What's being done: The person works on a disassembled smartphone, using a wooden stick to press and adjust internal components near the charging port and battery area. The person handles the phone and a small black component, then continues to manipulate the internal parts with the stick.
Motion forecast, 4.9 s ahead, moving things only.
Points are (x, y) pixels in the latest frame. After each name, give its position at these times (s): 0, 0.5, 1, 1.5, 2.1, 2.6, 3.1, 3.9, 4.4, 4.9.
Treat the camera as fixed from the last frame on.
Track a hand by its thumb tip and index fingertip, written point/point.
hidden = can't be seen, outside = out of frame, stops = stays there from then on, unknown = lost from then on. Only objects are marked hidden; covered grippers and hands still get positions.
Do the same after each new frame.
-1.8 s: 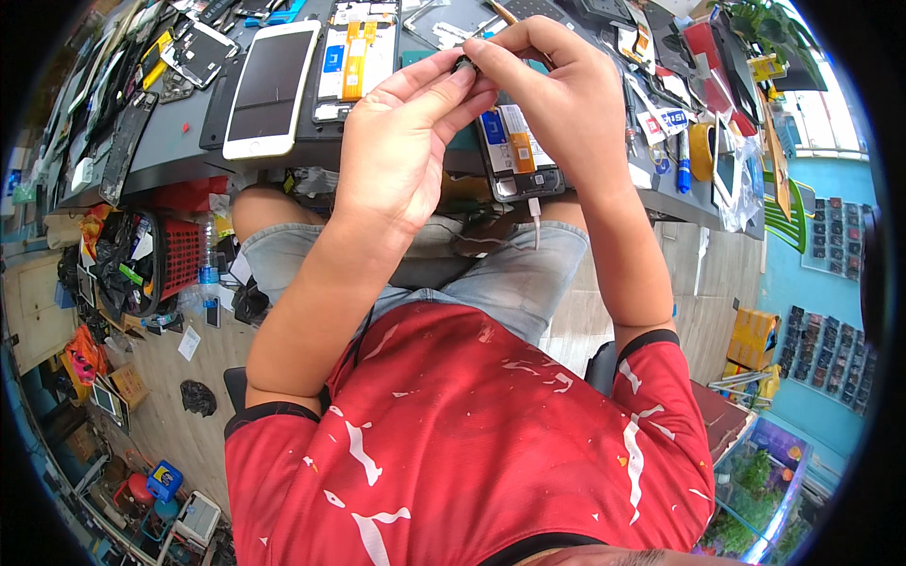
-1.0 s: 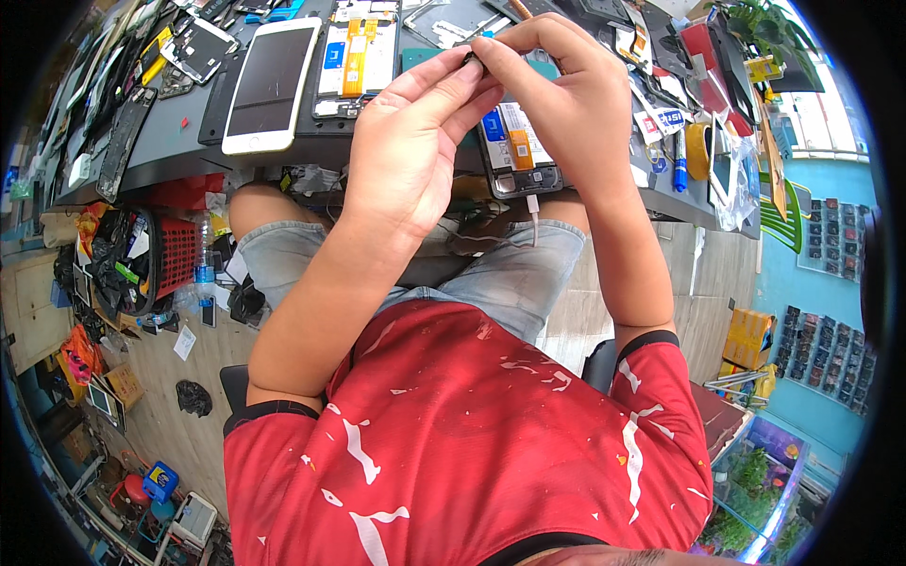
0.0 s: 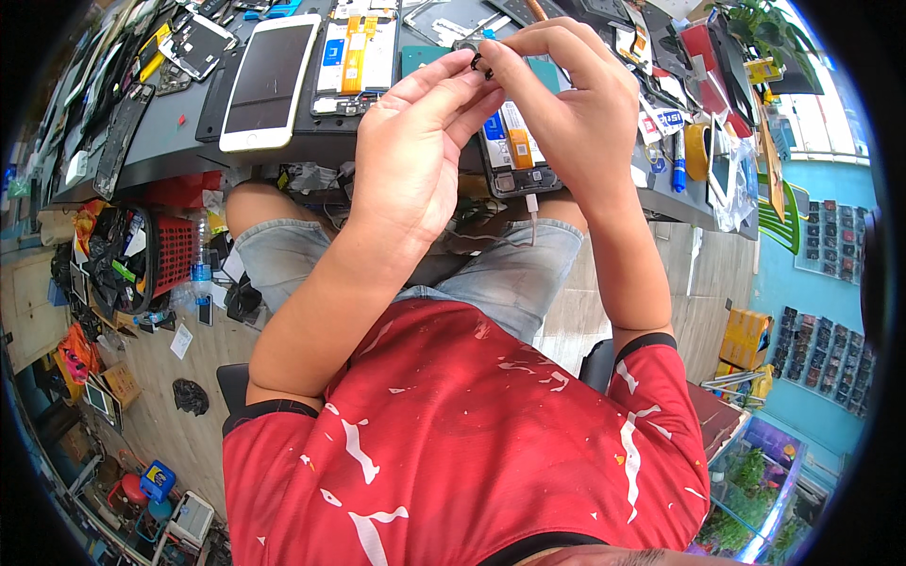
small black component: (481, 65) (477, 73) (490, 76) (505, 93) (514, 99) (529, 60) (547, 31) outside hidden hidden
copper-brown stick-like screwdriver: (537, 11) (535, 15) (544, 19) (533, 29) (534, 26) hidden hidden hidden hidden hidden
bunch of tiny screws: hidden hidden hidden hidden hidden hidden (460, 121) (442, 124) (426, 160) (431, 163)
left hand: (461, 74)/(468, 57) (463, 69)/(475, 59) (460, 70)/(475, 60) (481, 81)/(497, 81) (483, 93)/(500, 87) (481, 96)/(495, 85) (446, 101)/(471, 79) (415, 107)/(448, 83) (398, 145)/(434, 116) (406, 148)/(442, 121)
right hand: (493, 49)/(504, 46) (486, 64)/(497, 55) (499, 64)/(512, 54) (506, 65)/(521, 68) (508, 65)/(524, 63) (540, 35)/(550, 41) outside (587, 7)/outside (551, 56)/(535, 34) (574, 54)/(573, 41)

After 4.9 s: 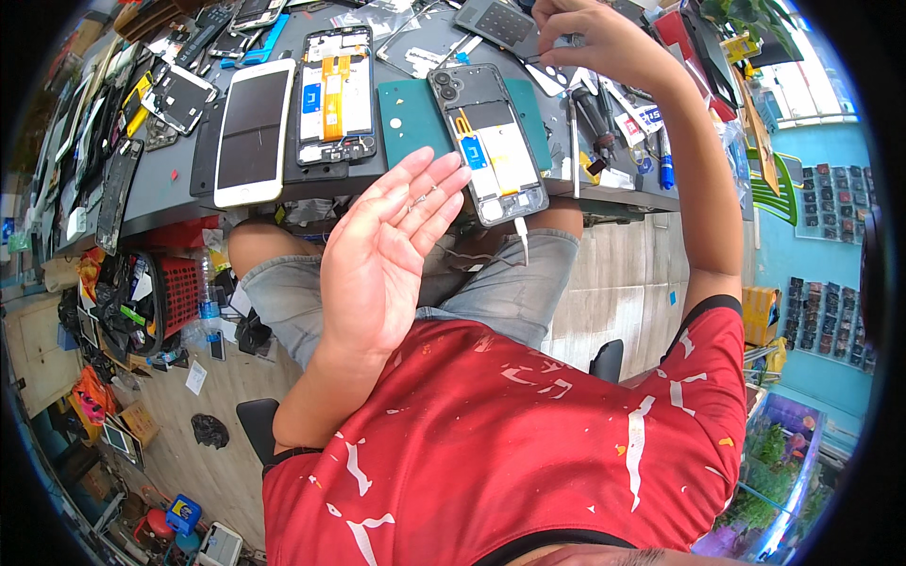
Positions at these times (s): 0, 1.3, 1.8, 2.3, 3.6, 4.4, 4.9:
copper-brown stick-like screwdriver: hidden (566, 100) (562, 110) (570, 108) (548, 130) hidden hidden
bunch of tiny screws: (419, 198) (474, 173) (478, 179) (475, 179) (487, 215) (440, 204) (435, 202)
left hand: (393, 189)/(425, 154) (439, 150)/(476, 135) (443, 148)/(491, 141) (434, 145)/(488, 137) (452, 181)/(504, 170) (397, 182)/(454, 159) (393, 180)/(451, 155)
right hand: (549, 66)/(546, 53) (512, 179)/(506, 140) (516, 196)/(505, 165) (516, 189)/(503, 156) (513, 229)/(511, 201) (479, 29)/(485, 28) (487, 29)/(495, 24)

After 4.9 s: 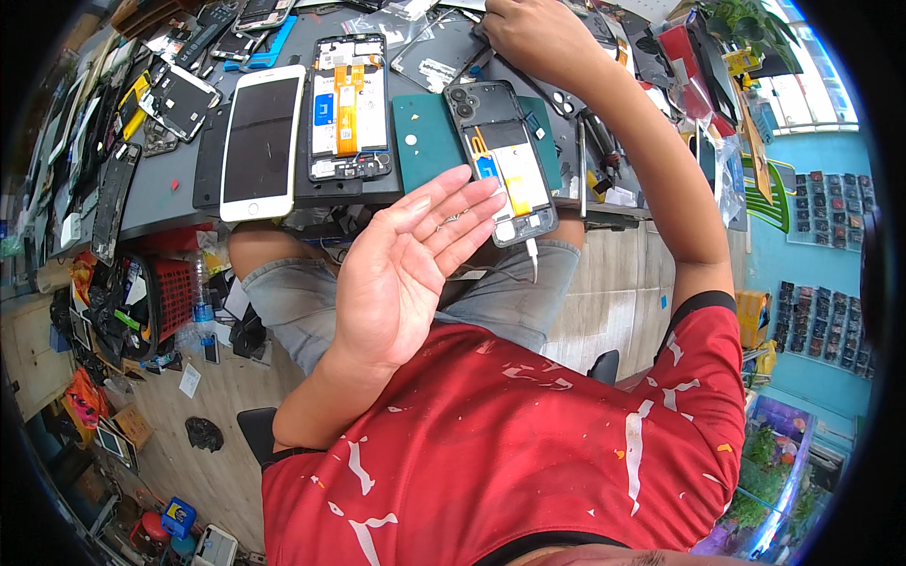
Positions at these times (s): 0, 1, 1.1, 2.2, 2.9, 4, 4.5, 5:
bunch of tiny screws: (449, 221) (424, 271) (430, 271) hidden hidden (438, 265) stops
left hand: (409, 199)/(463, 172) (390, 250)/(439, 221) (397, 255)/(444, 228) unknown
right hand: (499, 40)/(506, 35) (533, 109)/(529, 100) (533, 123)/(531, 114) (533, 122)/(526, 111) (533, 121)/(528, 110) (540, 126)/(527, 113) (533, 121)/(527, 111) (533, 121)/(527, 109)

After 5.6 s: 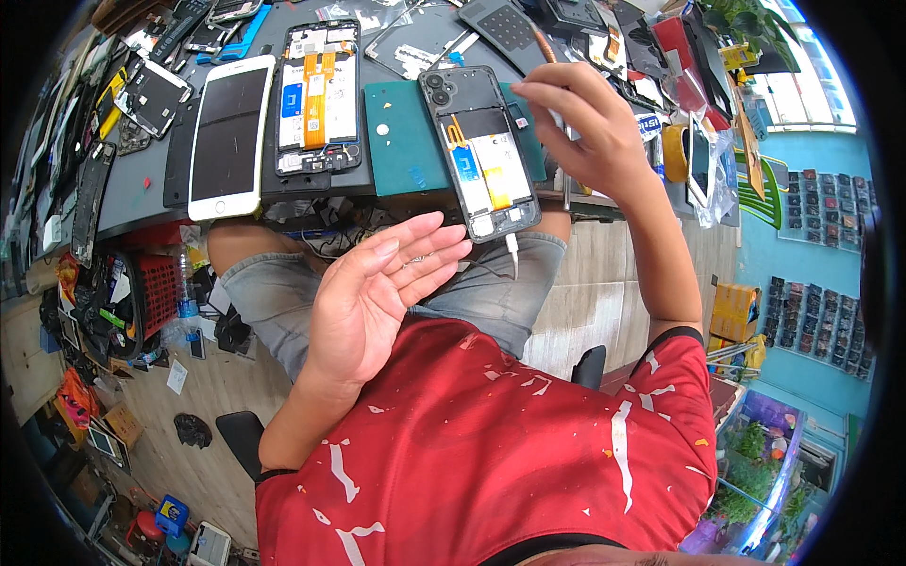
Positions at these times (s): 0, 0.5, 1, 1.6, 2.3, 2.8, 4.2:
copper-brown stick-like screwdriver: (548, 52) (586, 126) (593, 171) (559, 153) (517, 133) (568, 130) (567, 157)
bunch of tiny screws: (415, 260) (400, 246) (422, 208) (482, 204) (490, 227) (423, 233) (409, 258)
left hand: (380, 239)/(435, 216) (354, 229)/(413, 199) (367, 187)/(428, 158) (455, 169)/(491, 153) (449, 187)/(490, 174) (371, 199)/(438, 175) (368, 235)/(423, 215)
right hand: (539, 108)/(523, 89) (583, 134)/(590, 110) (605, 213)/(606, 197) (504, 222)/(512, 198) (519, 235)/(532, 218) (537, 203)/(540, 191) (538, 233)/(544, 219)

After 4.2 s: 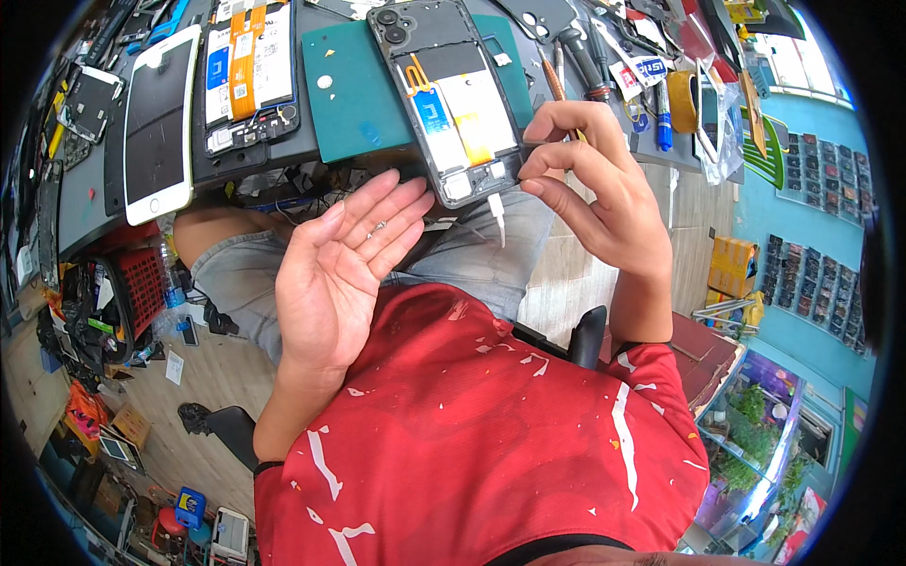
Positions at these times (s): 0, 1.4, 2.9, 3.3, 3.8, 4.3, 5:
copper-brown stick-like screwdriver: (561, 99) (611, 176) (595, 181) stops
bunch of tiny screws: (377, 228) (395, 223) hidden hidden hidden hidden hidden
left hand: (324, 208)/(391, 176) (349, 197)/(409, 173) (409, 183)/(450, 166) stops
right hand: (528, 189)/(536, 173) (664, 190)/(680, 143) (612, 182)/(625, 147) (615, 180)/(626, 145) (606, 176)/(612, 141) (600, 177)/(593, 149) (601, 179)/(595, 150)

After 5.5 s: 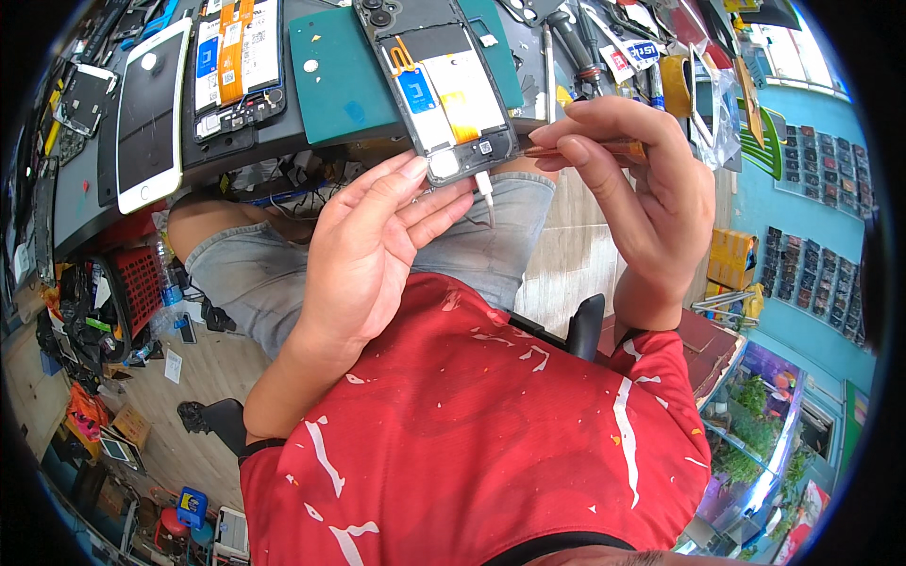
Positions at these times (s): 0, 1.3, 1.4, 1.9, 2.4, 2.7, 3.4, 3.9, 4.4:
right hand: (561, 146)/(572, 102) (542, 151)/(571, 123) (546, 153)/(568, 129) (555, 150)/(569, 127) (545, 143)/(570, 130) (551, 148)/(561, 119) (538, 154)/(558, 122) (524, 157)/(556, 114) (538, 154)/(563, 109)

